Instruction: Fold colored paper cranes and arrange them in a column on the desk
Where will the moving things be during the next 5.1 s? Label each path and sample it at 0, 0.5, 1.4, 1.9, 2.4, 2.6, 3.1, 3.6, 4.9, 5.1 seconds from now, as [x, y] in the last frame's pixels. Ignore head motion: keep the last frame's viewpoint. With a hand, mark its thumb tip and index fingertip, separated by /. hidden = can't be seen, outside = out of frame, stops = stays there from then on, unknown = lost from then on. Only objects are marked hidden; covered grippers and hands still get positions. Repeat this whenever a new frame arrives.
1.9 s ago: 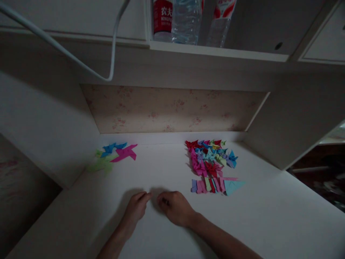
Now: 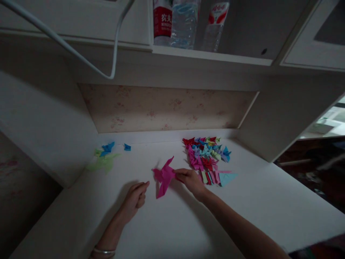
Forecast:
large magenta origami piece: [165, 176] [208, 221] [212, 209] stops
small blue paper crane: [127, 147] [127, 147] [127, 147] [127, 147] [127, 147] [127, 147] [129, 145] [143, 154] [165, 180] [164, 181]
left hand: [150, 183]/[142, 191] [153, 185]/[145, 193] [154, 184]/[147, 193] [156, 184]/[148, 193] [149, 167]/[146, 175] [141, 156]/[140, 155] [133, 151]/[133, 150] [140, 157]/[139, 153] [157, 182]/[158, 187] [156, 181]/[156, 187]
right hand: [177, 176]/[172, 173] [224, 227]/[216, 223] [230, 212]/[224, 211] [167, 205]/[165, 214] [150, 204]/[144, 212] [151, 202]/[145, 208] [152, 200]/[147, 205] [154, 194]/[153, 195] [169, 179]/[163, 180] [168, 180]/[162, 182]

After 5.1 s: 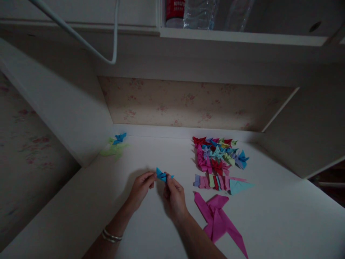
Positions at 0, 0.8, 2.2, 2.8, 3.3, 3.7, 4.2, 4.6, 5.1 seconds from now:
small blue paper crane: [163, 176] [159, 174] [162, 172] [164, 175] [163, 175] [165, 175] [167, 175] [169, 182] [217, 167]
left hand: [157, 174]/[157, 181] [153, 172]/[154, 174] [155, 174]/[156, 176] [158, 175]/[157, 178] [159, 176]/[158, 180] [159, 176]/[160, 179] [159, 177]/[159, 180] [159, 181]/[159, 182] [205, 171]/[203, 175]
right hand: [169, 175]/[163, 177] [162, 179]/[162, 183] [168, 177]/[167, 183] [169, 177]/[166, 184] [168, 178]/[166, 183] [171, 177]/[168, 181] [171, 177]/[166, 178] [174, 180]/[168, 186] [252, 187]/[243, 190]

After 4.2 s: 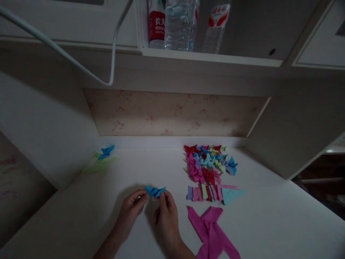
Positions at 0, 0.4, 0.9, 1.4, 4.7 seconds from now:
small blue paper crane: [156, 192] [154, 202] [201, 181] [227, 144] [224, 153]
left hand: [149, 194]/[149, 198] [149, 200]/[149, 201] [196, 183]/[195, 187] [222, 143]/[221, 146] [145, 184]/[149, 186]
right hand: [162, 193]/[156, 195] [164, 198]/[158, 205] [242, 196]/[235, 199] [260, 199]/[256, 201] [107, 160]/[112, 152]

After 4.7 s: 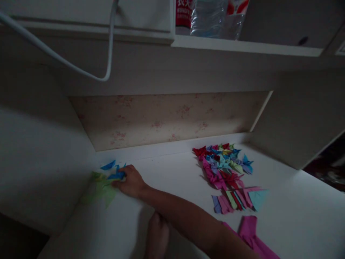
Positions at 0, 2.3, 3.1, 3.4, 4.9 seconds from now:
larger blue paper crane: [117, 175] [214, 226] [264, 171] [252, 175] [246, 175]
left hand: [169, 207]/[172, 207] [222, 239]/[215, 236] [220, 237]/[211, 229] [220, 234]/[211, 230] [116, 176]/[112, 180]
right hand: [115, 183]/[118, 170] [221, 223]/[214, 224] [268, 171]/[261, 171] [255, 173]/[251, 175] unknown

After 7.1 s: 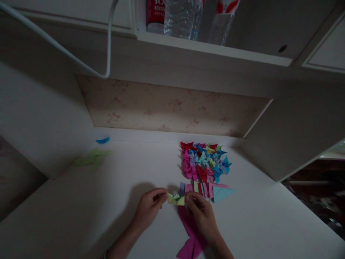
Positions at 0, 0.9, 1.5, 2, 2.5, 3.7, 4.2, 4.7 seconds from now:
small light green paper crane: [176, 199] [179, 203] [199, 192] [222, 150] [227, 152] [223, 150] [219, 149] [219, 149]
left hand: [169, 193]/[170, 193] [172, 198]/[171, 200] [190, 187]/[191, 192] [218, 150]/[221, 149] [227, 150]/[224, 148] [223, 150]/[222, 151] [163, 180]/[162, 186] [150, 190]/[141, 197]
right hand: [187, 198]/[185, 199] [191, 197]/[188, 202] [224, 196]/[218, 192] [248, 192]/[243, 193] [246, 190]/[241, 192] [245, 190]/[240, 191] [244, 194]/[240, 195] [236, 190]/[235, 190]

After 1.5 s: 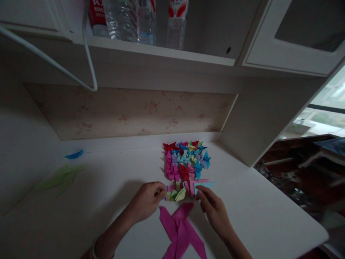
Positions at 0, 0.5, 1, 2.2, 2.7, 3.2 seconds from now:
small light green paper crane: [176, 194] [199, 148] [206, 148] [202, 146] [199, 146] [199, 146]
left hand: [166, 191]/[168, 196] [195, 148]/[198, 146] [205, 146]/[203, 144] [201, 147]/[200, 148] [140, 189]/[140, 195] [126, 203]/[116, 213]
right hand: [200, 193]/[195, 190] [224, 183]/[221, 184] [222, 181]/[219, 184] [221, 181]/[218, 183] [220, 186]/[219, 187] [212, 184]/[213, 184]

